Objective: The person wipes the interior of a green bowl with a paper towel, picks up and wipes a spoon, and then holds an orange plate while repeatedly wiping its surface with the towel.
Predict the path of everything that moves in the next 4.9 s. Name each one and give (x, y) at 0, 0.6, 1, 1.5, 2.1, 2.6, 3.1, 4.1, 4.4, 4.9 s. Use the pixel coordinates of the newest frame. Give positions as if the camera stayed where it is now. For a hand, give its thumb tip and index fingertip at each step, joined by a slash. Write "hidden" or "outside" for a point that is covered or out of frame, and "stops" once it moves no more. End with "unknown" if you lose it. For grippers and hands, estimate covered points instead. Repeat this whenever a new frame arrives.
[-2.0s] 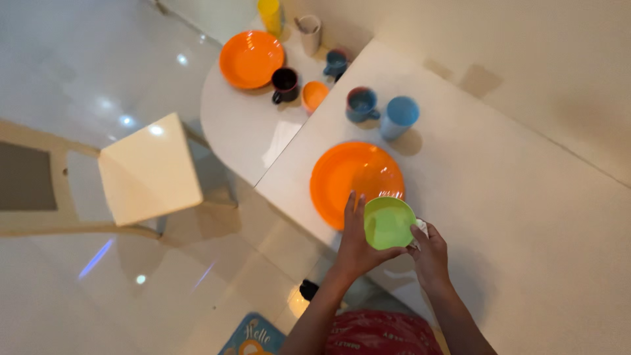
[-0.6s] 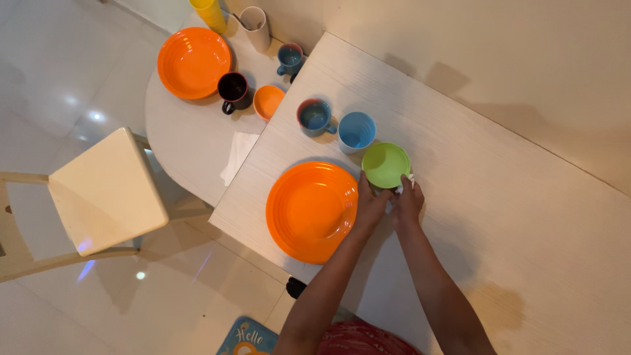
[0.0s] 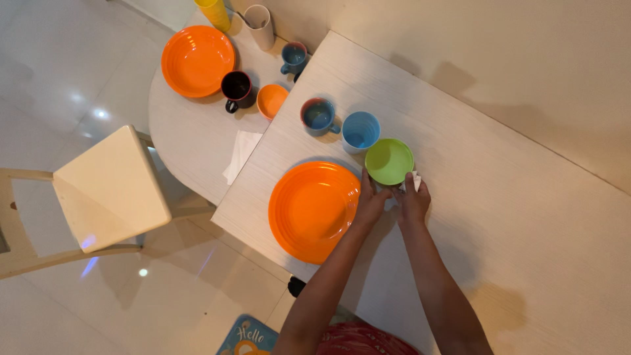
green plastic bowl: (389, 162) (406, 144) stops
folded white paper towel: (413, 182) (418, 227) (361, 259) (232, 321) outside outside outside (124, 294) (124, 247) (152, 190)
left hand: (389, 192)/(367, 163) (379, 218)/(377, 206) (337, 257)/(336, 244) (213, 318)/(218, 310) outside outside outside (106, 292)/(119, 295) (108, 247)/(116, 248) (142, 187)/(150, 188)
right hand: (410, 175)/(407, 174) (414, 221)/(414, 217) (348, 262)/(358, 242) (221, 336)/(223, 297) outside outside outside/(128, 336) (121, 285)/(128, 283) (123, 236)/(130, 236) (149, 183)/(155, 185)

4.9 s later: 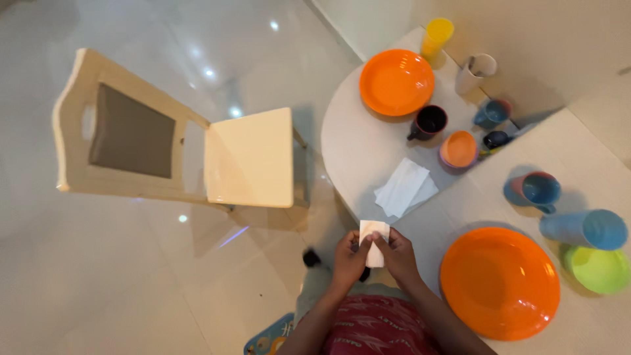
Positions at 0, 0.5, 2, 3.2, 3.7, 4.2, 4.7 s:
folded white paper towel: (374, 242) (379, 202) (390, 116) (415, 68) (415, 68) (428, 61) (459, 40)
left hand: (369, 236)/(369, 237) (370, 194)/(370, 195) (364, 100)/(364, 103) (377, 52)/(372, 51) (382, 48)/(377, 50) (399, 69)/(390, 61) (427, 75)/(421, 70)
right hand: (376, 235)/(370, 234) (385, 194)/(380, 194) (394, 108)/(391, 110) (416, 66)/(427, 62) (416, 67)/(426, 62) (430, 57)/(432, 64) (459, 34)/(470, 33)

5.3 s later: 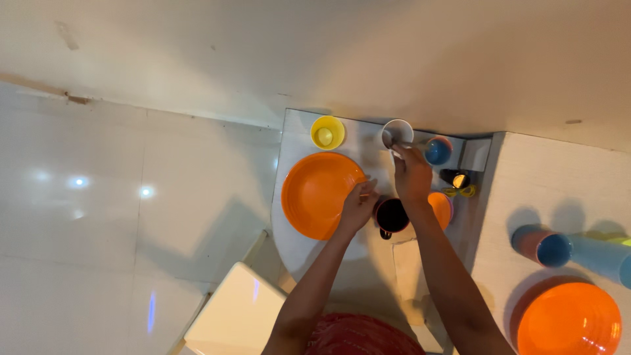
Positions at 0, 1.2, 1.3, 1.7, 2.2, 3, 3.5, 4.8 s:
folded white paper towel: (397, 155) outside outside outside outside outside outside outside
metal spoon: (400, 143) (332, 305) (329, 321) outside outside outside outside outside
left hand: (376, 191)/(373, 182) (341, 342)/(350, 339) outside outside outside outside outside outside
right hand: (396, 156)/(396, 146) outside outside outside outside outside outside outside

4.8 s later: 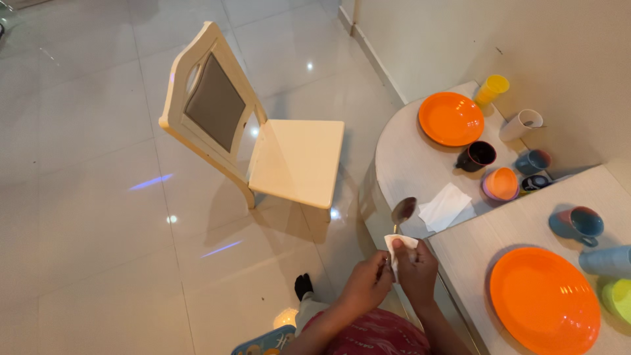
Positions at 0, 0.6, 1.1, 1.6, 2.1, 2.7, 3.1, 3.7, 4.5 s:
folded white paper towel: (400, 249) (423, 261) (422, 266) (423, 271) (432, 280) (457, 301) (471, 309) (470, 340) outside
metal spoon: (398, 234) (421, 260) (420, 266) (419, 272) (424, 285) (444, 308) (455, 324) outside outside
left hand: (389, 270)/(390, 265) (400, 293)/(403, 287) (401, 298)/(403, 297) (401, 306)/(405, 303) (407, 316)/(412, 312) (428, 338)/(433, 333) outside outside outside
right hand: (396, 241)/(398, 244) (425, 250)/(412, 246) (424, 257)/(411, 250) (423, 260)/(413, 262) (429, 269)/(453, 251) (453, 289)/(465, 268) (469, 299)/(468, 285) (467, 332)/(469, 315) outside

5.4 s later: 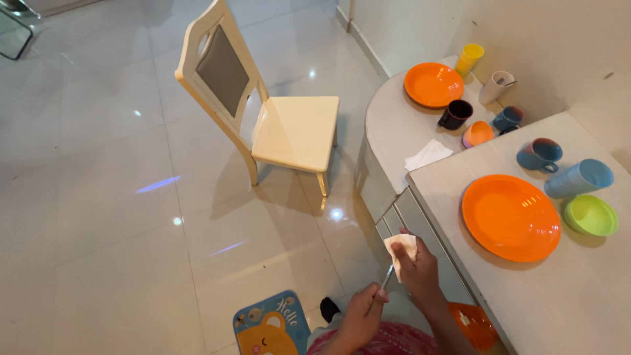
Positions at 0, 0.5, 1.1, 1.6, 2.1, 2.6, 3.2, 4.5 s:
folded white paper towel: (400, 251) (436, 254) (462, 249) (475, 243) (489, 241) (492, 245) (501, 240) (510, 224)
metal spoon: (390, 269) (429, 274) (454, 266) (465, 261) (480, 260) (486, 263) (496, 261) (491, 253)
left hand: (383, 292)/(383, 301) (423, 293)/(425, 303) (448, 288)/(448, 298) (460, 284)/(461, 293) (475, 283)/(474, 293) (483, 283)/(482, 294) (492, 283)/(493, 294) (485, 277)/(485, 287)
right hand: (395, 245)/(399, 233) (431, 252)/(432, 236) (457, 246)/(460, 233) (470, 239)/(470, 231) (484, 236)/(487, 227) (486, 242)/(492, 226) (498, 236)/(500, 226) (506, 221)/(509, 215)

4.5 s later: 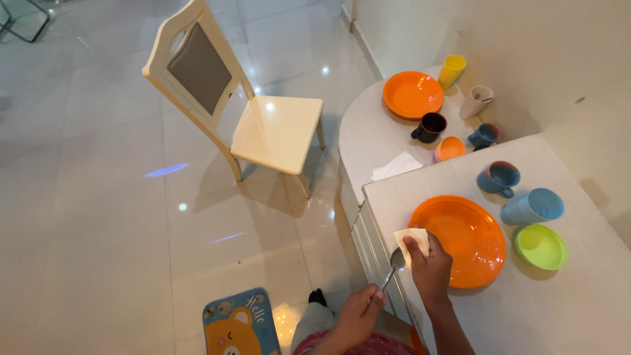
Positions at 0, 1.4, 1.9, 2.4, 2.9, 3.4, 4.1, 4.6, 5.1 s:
folded white paper towel: (412, 244) (385, 244) (391, 243) (389, 243) (383, 236) (373, 230) (370, 236) stops
metal spoon: (391, 271) (370, 222) (379, 218) (384, 220) (375, 221) (365, 216) (363, 229) (357, 232) (356, 235)
left hand: (379, 295)/(379, 304) (350, 240)/(355, 253) (372, 262)/(378, 245) (367, 266)/(374, 243) (358, 270)/(362, 253) (351, 262)/(353, 248) (345, 266)/(348, 262) (346, 258)/(351, 253) (346, 258)/(351, 253)
right hand: (407, 239)/(415, 234) (381, 242)/(378, 242) (382, 243)/(383, 244) (380, 243)/(380, 246) (374, 235)/(375, 237) (363, 230)/(364, 232) (363, 236)/(365, 234) (362, 233)/(369, 226) (365, 230)/(364, 219)

